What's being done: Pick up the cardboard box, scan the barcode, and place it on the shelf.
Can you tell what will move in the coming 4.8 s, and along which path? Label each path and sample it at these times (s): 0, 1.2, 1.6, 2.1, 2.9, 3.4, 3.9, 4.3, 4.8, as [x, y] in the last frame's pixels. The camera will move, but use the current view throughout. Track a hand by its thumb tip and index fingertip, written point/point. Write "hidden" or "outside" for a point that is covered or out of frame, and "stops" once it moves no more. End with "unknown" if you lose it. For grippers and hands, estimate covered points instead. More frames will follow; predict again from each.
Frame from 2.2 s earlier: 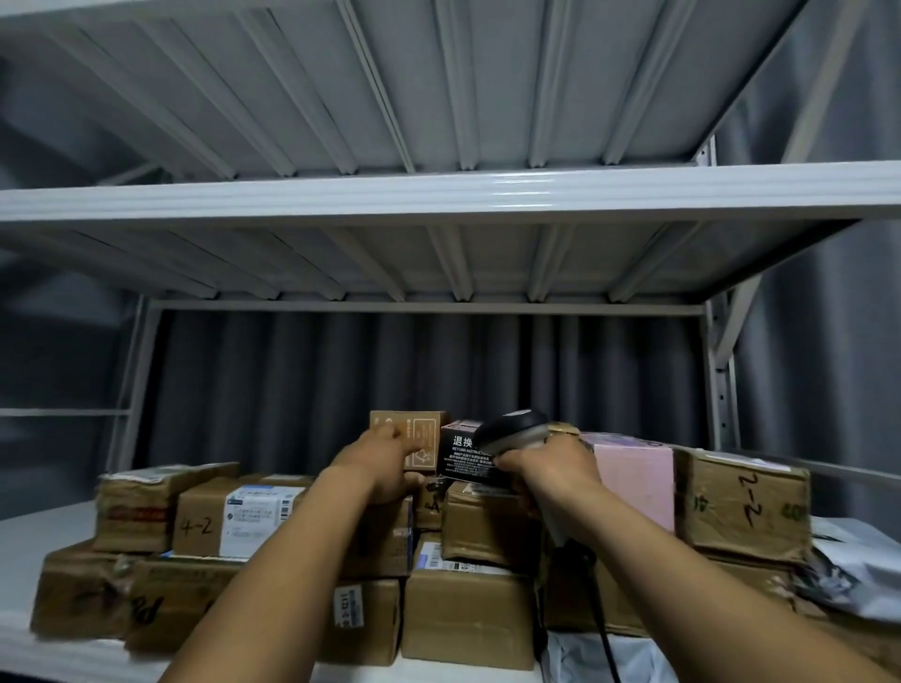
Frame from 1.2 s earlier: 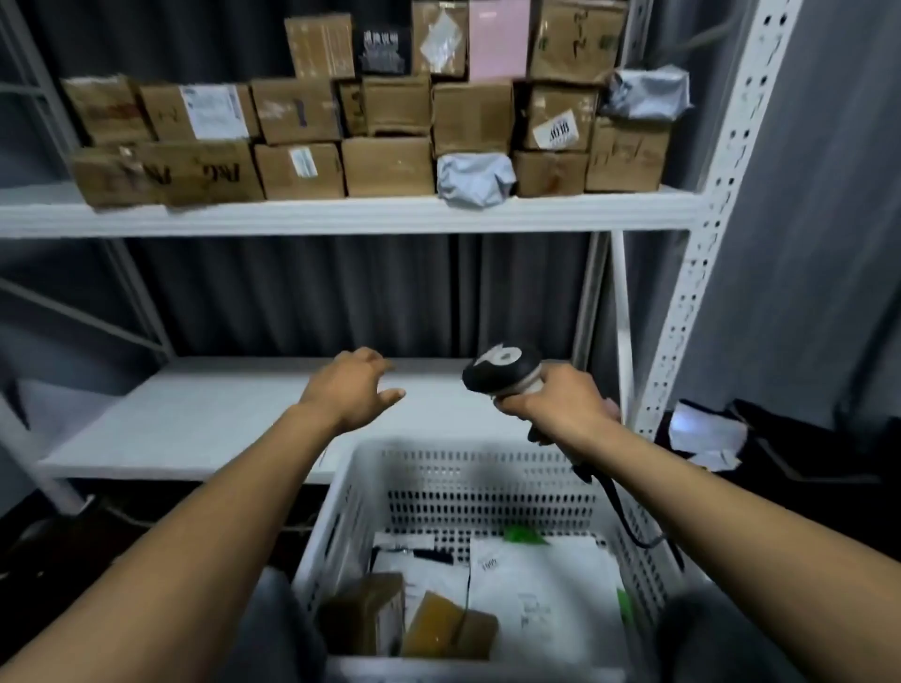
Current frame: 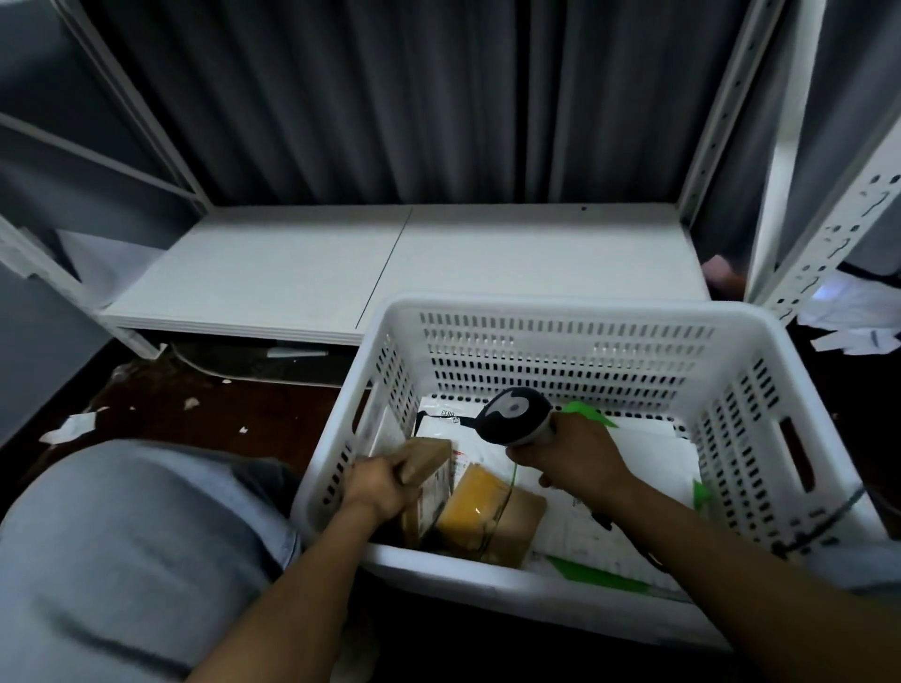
handheld barcode scanner: [515, 418] [574, 334] [590, 364] [605, 359] [540, 300] outside hidden hidden outside
cardboard box marked 4-2: [420, 486] [449, 360] [432, 387] [437, 397] [376, 338] hidden hidden hidden hidden
left hand: [420, 489]/[412, 456] [423, 386]/[392, 344] [390, 408]/[367, 375] [391, 413]/[369, 379] [318, 313]/[345, 306] [124, 30]/outside unknown
right hand: [512, 449]/[530, 457] [555, 371]/[565, 360] [597, 403]/[598, 379] [609, 403]/[616, 383] [495, 351]/[507, 307] outside unknown

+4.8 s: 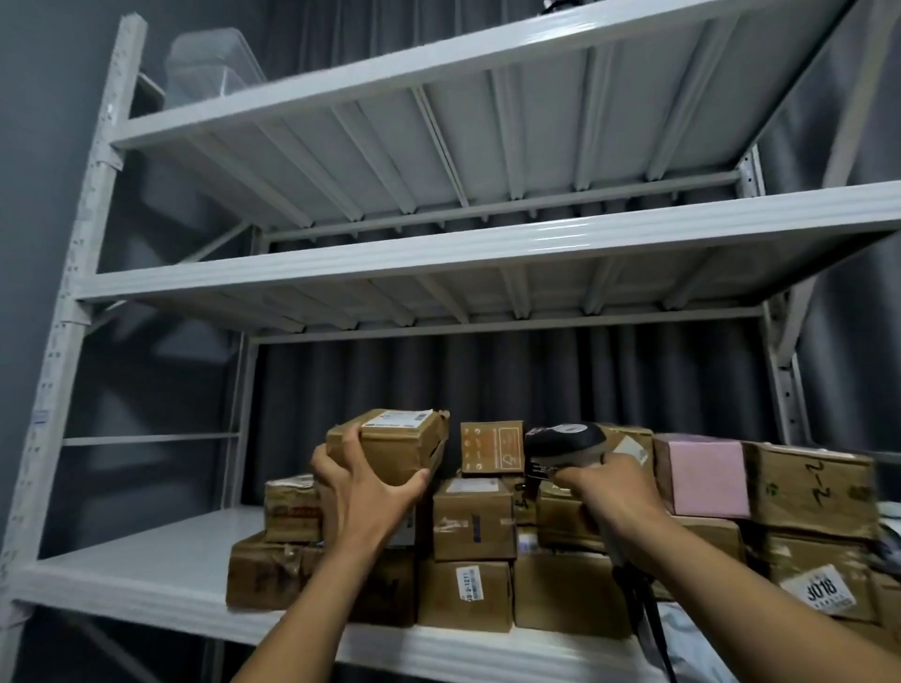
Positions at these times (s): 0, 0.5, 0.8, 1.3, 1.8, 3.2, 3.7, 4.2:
handheld barcode scanner: [566, 446] [525, 478] [527, 478] [495, 501] [501, 509] [522, 521] outside outside
cardboard box marked 4-2: [390, 444] [371, 443] [349, 458] [322, 538] [355, 514] [378, 512] [377, 521] [377, 521]
left hand: [429, 471]/[357, 420] [406, 466]/[350, 423] [380, 483]/[322, 433] [365, 580]/[290, 510] [393, 552]/[329, 491] [404, 536]/[368, 475] outside outside
right hand: [548, 468]/[562, 476] [516, 502]/[524, 508] [514, 500]/[524, 511] [481, 540]/[493, 548] [489, 544]/[504, 553] [510, 553]/[522, 561] outside outside

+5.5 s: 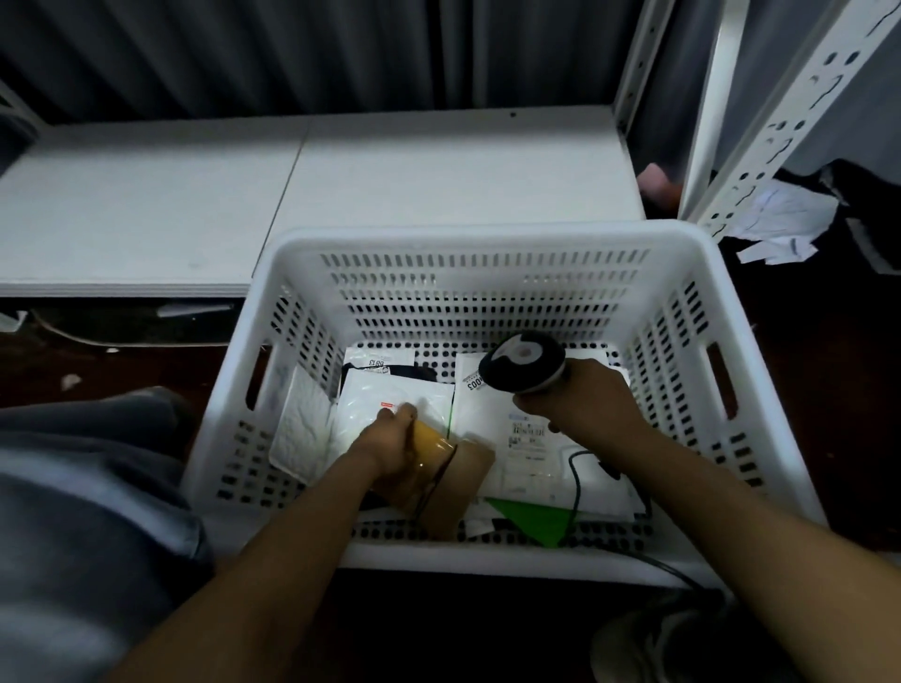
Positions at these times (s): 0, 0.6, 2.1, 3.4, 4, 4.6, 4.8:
handheld barcode scanner: [522, 363] [510, 373] [556, 294] [715, 146] hidden hidden hidden
small yellow-taped box: [418, 462] [421, 424] [389, 353] [216, 236] hidden hidden hidden
left hand: [411, 453]/[413, 409] [425, 472]/[415, 396] [397, 389]/[316, 320] [315, 200]/[255, 158] unknown
right hand: [515, 395]/[534, 391] [505, 401]/[539, 407] [543, 339]/[557, 356] [622, 227]/[620, 243] unknown

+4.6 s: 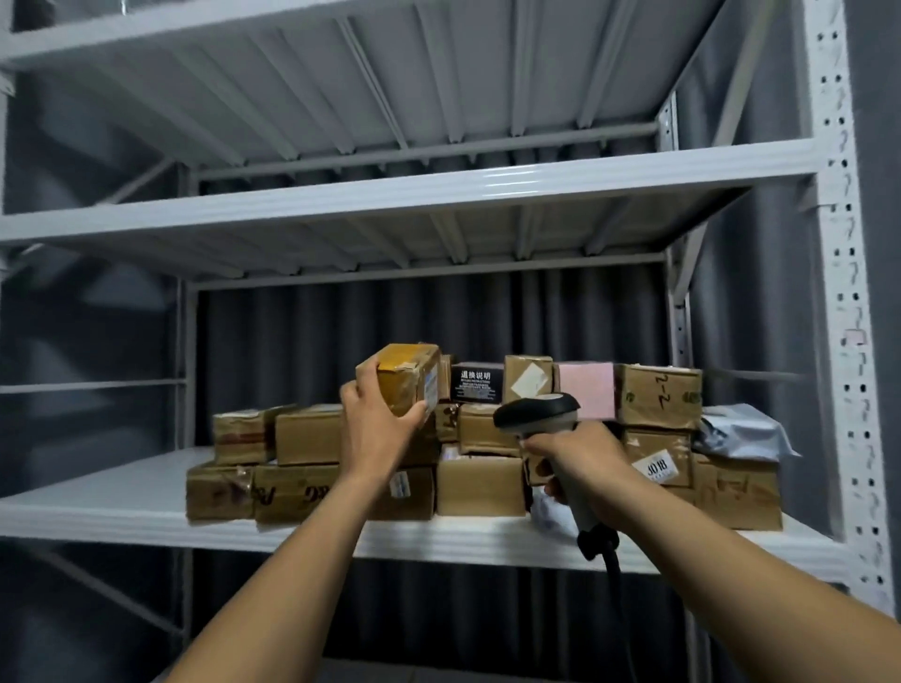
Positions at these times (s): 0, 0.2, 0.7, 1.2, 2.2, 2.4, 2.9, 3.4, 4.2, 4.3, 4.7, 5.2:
handheld barcode scanner: [538, 417] [529, 418] [534, 425] [625, 536] outside outside outside outside outside outside outside outside
left hand: [425, 398]/[379, 354] [426, 385]/[379, 350] [427, 403]/[394, 350] [497, 519]/[477, 469] outside outside outside outside outside outside outside outside
right hand: [523, 444]/[528, 452] [518, 445]/[524, 452] [522, 449]/[528, 458] [620, 577]/[632, 588] outside outside outside outside outside outside outside outside

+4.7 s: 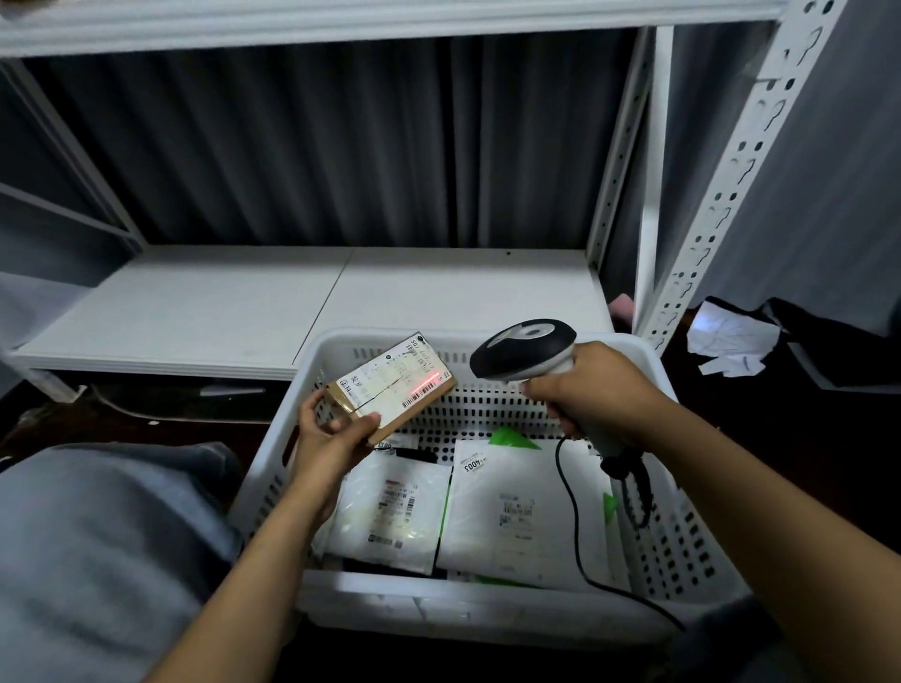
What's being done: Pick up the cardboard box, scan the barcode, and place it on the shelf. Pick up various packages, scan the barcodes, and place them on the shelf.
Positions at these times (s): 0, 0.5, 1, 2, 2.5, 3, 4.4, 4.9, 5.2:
handheld barcode scanner: [525, 352] [479, 306] outside outside outside outside [521, 325] [585, 384] [592, 412]
flat brown box with white label: [393, 387] [324, 338] outside outside outside outside outside hidden hidden
left hand: [375, 421]/[334, 387] [309, 340]/[271, 332] outside outside outside outside [392, 355]/[385, 305] [502, 449]/[495, 418] [528, 465]/[517, 437]
right hand: [521, 387]/[538, 398] [458, 342]/[463, 348] [165, 44]/[182, 66] outside outside outside [514, 369]/[529, 364] [585, 408]/[604, 416] [595, 434]/[612, 436]

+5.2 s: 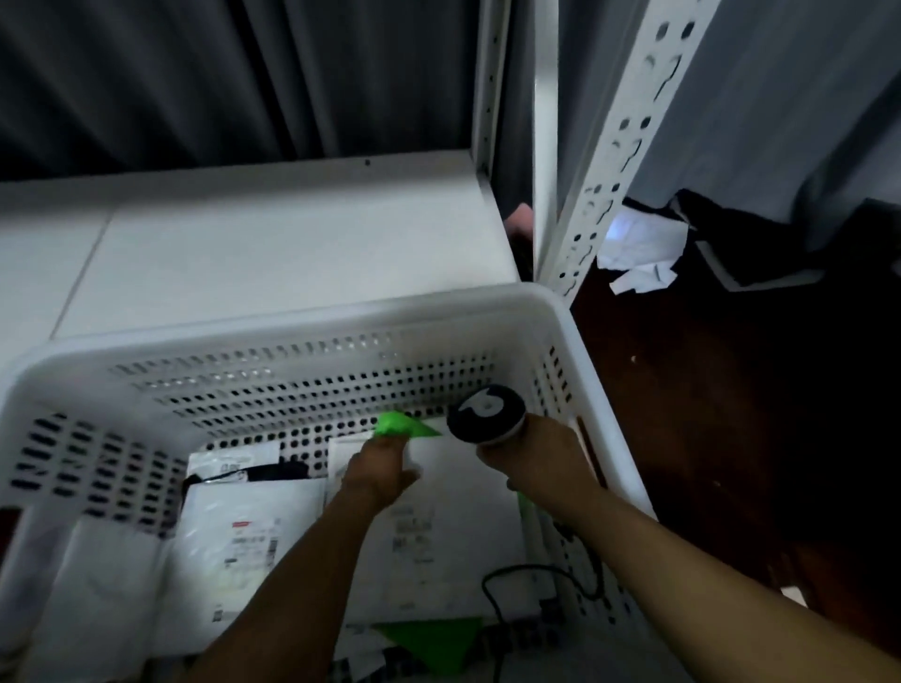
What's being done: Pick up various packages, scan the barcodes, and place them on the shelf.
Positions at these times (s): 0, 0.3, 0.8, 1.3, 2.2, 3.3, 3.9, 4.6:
handheld barcode scanner: [487, 417] [470, 408] [426, 360] [530, 369] [446, 268] [532, 129] [501, 167] [437, 209]
white padded envelope: [429, 532] [430, 546] [344, 453] [302, 507] [59, 342] [241, 206] [380, 204] [377, 204]
left hand: [420, 470]/[404, 429] [407, 478]/[402, 436] [273, 448]/[288, 432] [116, 514]/[117, 452] [109, 438]/[69, 407] [181, 274]/[170, 251] [320, 230]/[311, 237] [308, 241]/[295, 221]
right hand: [495, 447]/[517, 457] [470, 433]/[484, 442] [428, 401]/[443, 399] [521, 479]/[520, 462] [432, 336]/[437, 328] [506, 179]/[528, 198] [482, 197]/[496, 209] [435, 237]/[446, 243]

